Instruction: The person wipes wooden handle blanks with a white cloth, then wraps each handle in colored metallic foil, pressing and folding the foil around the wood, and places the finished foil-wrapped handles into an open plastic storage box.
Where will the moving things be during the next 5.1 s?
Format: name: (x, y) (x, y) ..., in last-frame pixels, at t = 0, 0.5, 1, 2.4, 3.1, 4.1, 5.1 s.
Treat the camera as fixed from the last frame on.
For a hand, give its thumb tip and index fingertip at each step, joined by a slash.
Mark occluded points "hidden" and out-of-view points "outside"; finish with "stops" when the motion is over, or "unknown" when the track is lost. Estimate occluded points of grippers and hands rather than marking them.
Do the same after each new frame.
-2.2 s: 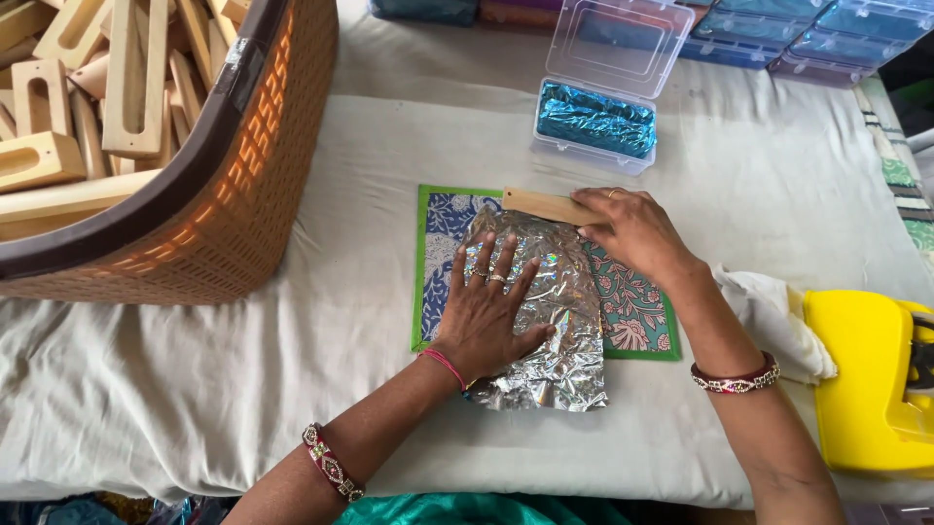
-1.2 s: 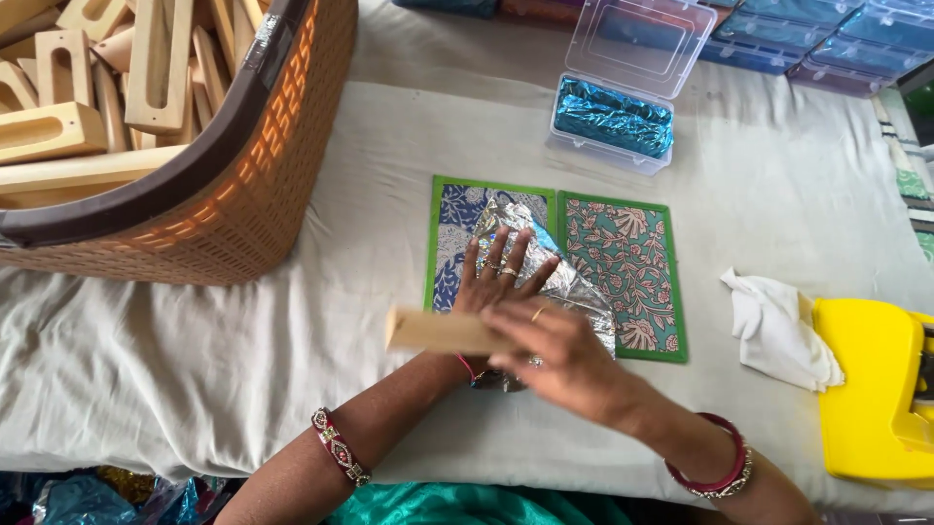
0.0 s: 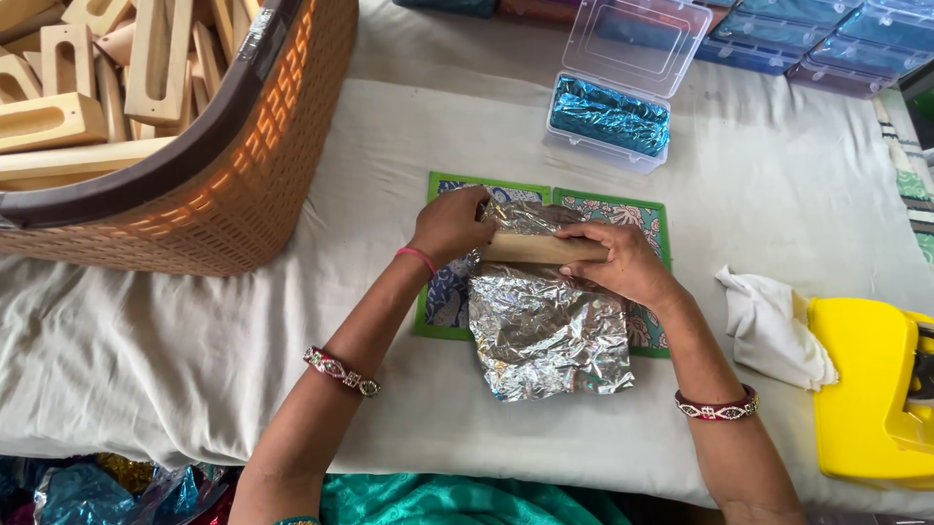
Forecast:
wooden handle blank: (543, 249) (547, 249) (535, 235) (546, 229) (545, 231) (546, 242) hidden
blue and silver foil sheet: (547, 303) (551, 301) (535, 292) (533, 288) (534, 290) (534, 295) (529, 285)
left hand: (491, 219)/(485, 202) (489, 219)/(490, 198) (483, 197)/(478, 196) (505, 233)/(517, 215) (505, 235)/(513, 193) (493, 239)/(494, 225) (505, 229)/(507, 197)
right hand: (561, 274)/(557, 233) (562, 277)/(557, 236) (551, 262)/(552, 222) (576, 211)/(574, 193) (581, 243)/(579, 224) (589, 225)/(584, 212) (569, 252)/(576, 224)

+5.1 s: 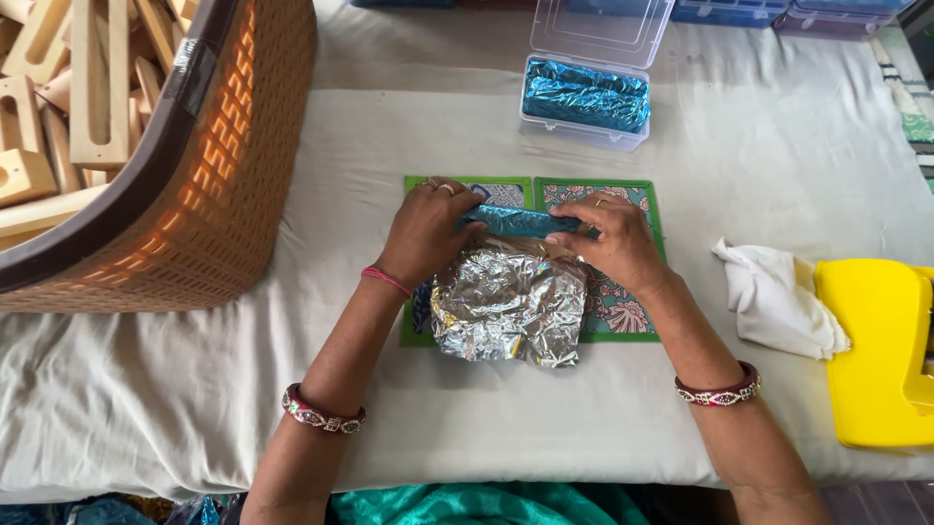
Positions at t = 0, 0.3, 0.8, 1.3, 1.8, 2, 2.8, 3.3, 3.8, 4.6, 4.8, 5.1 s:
blue and silver foil sheet: (512, 280) (515, 272) (513, 267) (510, 268) (517, 266) (517, 265) (519, 254) (508, 248) (513, 242) (501, 242) stops
left hand: (481, 226)/(480, 194) (480, 232)/(479, 200) (473, 234)/(467, 200) (442, 203)/(439, 175) (477, 242)/(478, 208) (476, 240)/(475, 205) (472, 244)/(474, 211) (447, 237)/(445, 212) (471, 229)/(467, 199) (402, 219)/(398, 214) (411, 197)/(404, 198) (459, 238)/(455, 207)
right hand: (550, 242)/(554, 213) (549, 245)/(556, 208) (555, 238)/(557, 206) (553, 243)/(560, 218) (555, 227)/(558, 201) (554, 233)/(552, 209) (548, 246)/(554, 222) (543, 244)/(544, 218) stops

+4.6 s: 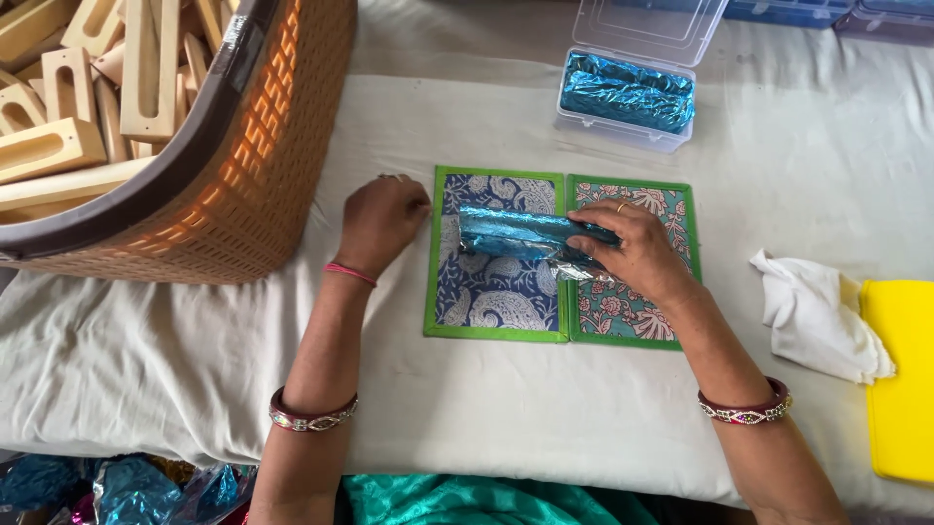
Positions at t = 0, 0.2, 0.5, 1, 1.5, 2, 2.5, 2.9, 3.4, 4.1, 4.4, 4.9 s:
blue and silver foil sheet: (531, 238) (532, 238) (531, 234) (528, 238) (533, 243) (536, 240) (525, 237) (532, 242) (537, 235) (542, 235) (542, 235) (552, 232)
left hand: (433, 210)/(429, 205) (443, 189)/(436, 188) (490, 232)/(487, 201) (478, 242)/(474, 198) (471, 210)/(471, 179) (498, 250)/(492, 220) (467, 250)/(460, 197) (484, 232)/(481, 198) (491, 253)/(490, 219) (500, 247)/(500, 216) stops
right hand: (569, 245)/(570, 217) (567, 251)/(570, 221) (567, 248)/(573, 220) (566, 246)/(569, 217) (566, 251)/(571, 221) (565, 252)/(574, 227) (567, 252)/(568, 221) (566, 256)/(570, 228) (569, 249)/(567, 219) (575, 256)/(576, 223) (585, 238)/(582, 205) (653, 214)/(648, 185)

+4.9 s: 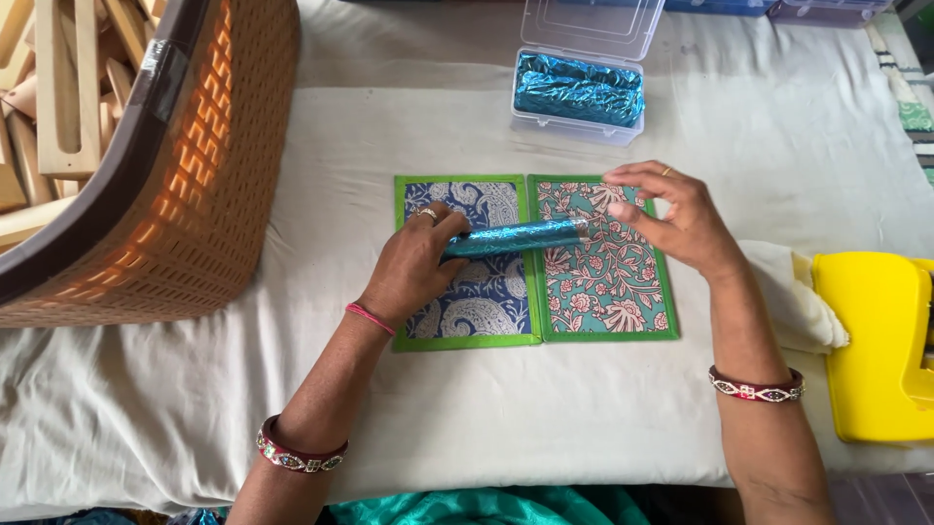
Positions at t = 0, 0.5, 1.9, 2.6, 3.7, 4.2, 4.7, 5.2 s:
blue and silver foil sheet: (514, 238) (506, 243) (517, 242) (522, 229) (525, 215) (529, 201) (520, 191) (520, 191)
left hand: (463, 264)/(464, 234) (456, 270)/(452, 236) (469, 245)/(465, 235) (468, 242)/(466, 235) (459, 212)/(454, 189) (485, 230)/(483, 200) (485, 209)/(479, 185) (484, 208)/(478, 184)
right hand: (609, 213)/(602, 185) (572, 253)/(561, 225) (572, 262)/(561, 221) (597, 220)/(581, 200) (570, 228)/(574, 182) (575, 207)/(576, 196) (570, 203)/(586, 201) (593, 192)/(606, 196)

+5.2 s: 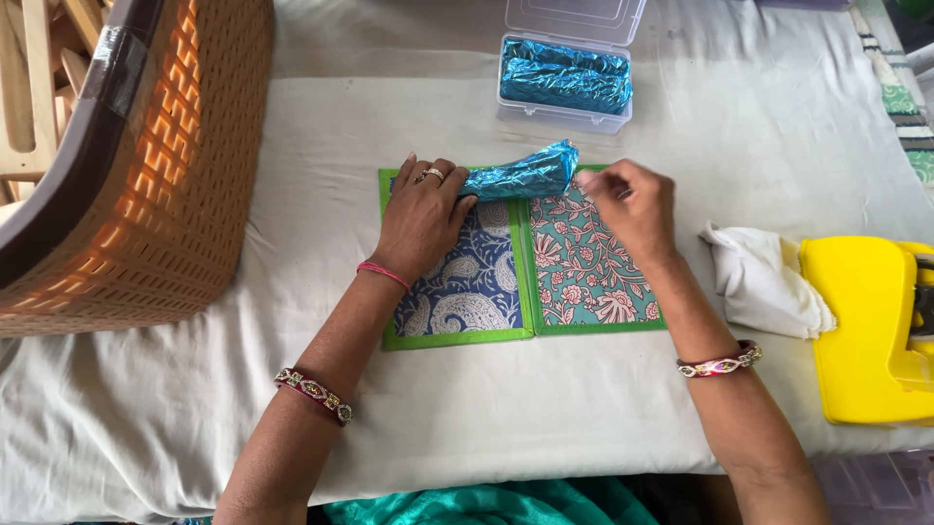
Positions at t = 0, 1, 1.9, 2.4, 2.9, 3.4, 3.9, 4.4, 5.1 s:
blue and silver foil sheet: (508, 178) (499, 172) (500, 173) (507, 169) (509, 172) (505, 188) (514, 210) (500, 234) (513, 228)
left hand: (471, 196)/(464, 171) (470, 182)/(460, 175) (470, 184)/(461, 173) (469, 184)/(461, 172) (470, 185)/(462, 172) (466, 216)/(466, 187) (489, 236)/(476, 209) (486, 336)/(487, 301) (475, 244)/(472, 215)
right hand: (582, 179)/(594, 183) (558, 190)/(567, 182) (556, 176)/(567, 176) (580, 166)/(583, 169) (575, 181)/(580, 174) (564, 167)/(563, 129) (541, 211)/(538, 184) (543, 214)/(540, 185) (548, 228)/(545, 199)

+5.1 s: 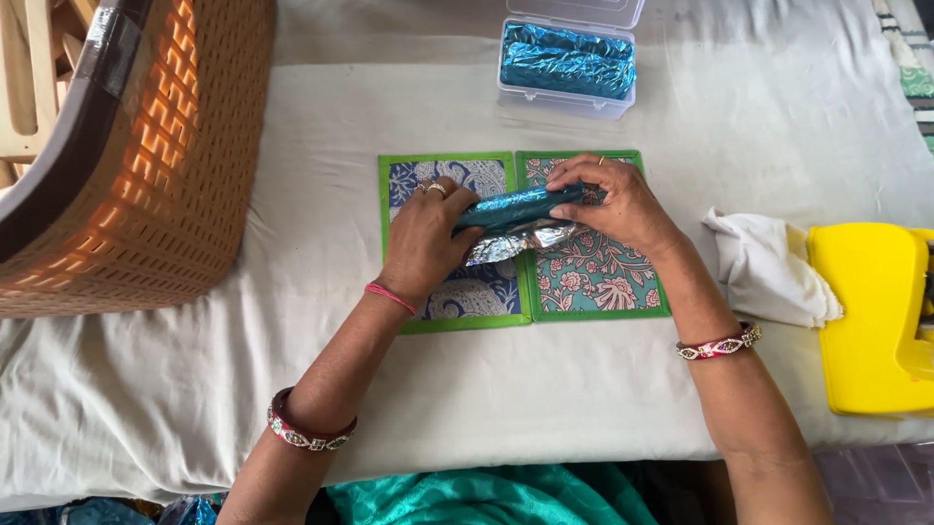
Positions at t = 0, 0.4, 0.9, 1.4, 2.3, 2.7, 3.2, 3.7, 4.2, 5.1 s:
left hand: (479, 234)/(476, 204) (483, 243)/(476, 207) (485, 239)/(468, 218) (483, 237)/(471, 215) (471, 227)/(463, 195) (479, 237)/(473, 202) (479, 233)/(482, 200) (480, 236)/(483, 201) (481, 237)/(484, 202) (443, 241)/(440, 184)
right hand: (552, 218)/(549, 189) (557, 214)/(547, 185) (595, 206)/(585, 182) (566, 222)/(555, 183) (560, 212)/(561, 176) (564, 213)/(555, 181) (608, 192)/(604, 171) (599, 183)/(595, 192) (600, 183)/(598, 189) (554, 227)/(542, 195)

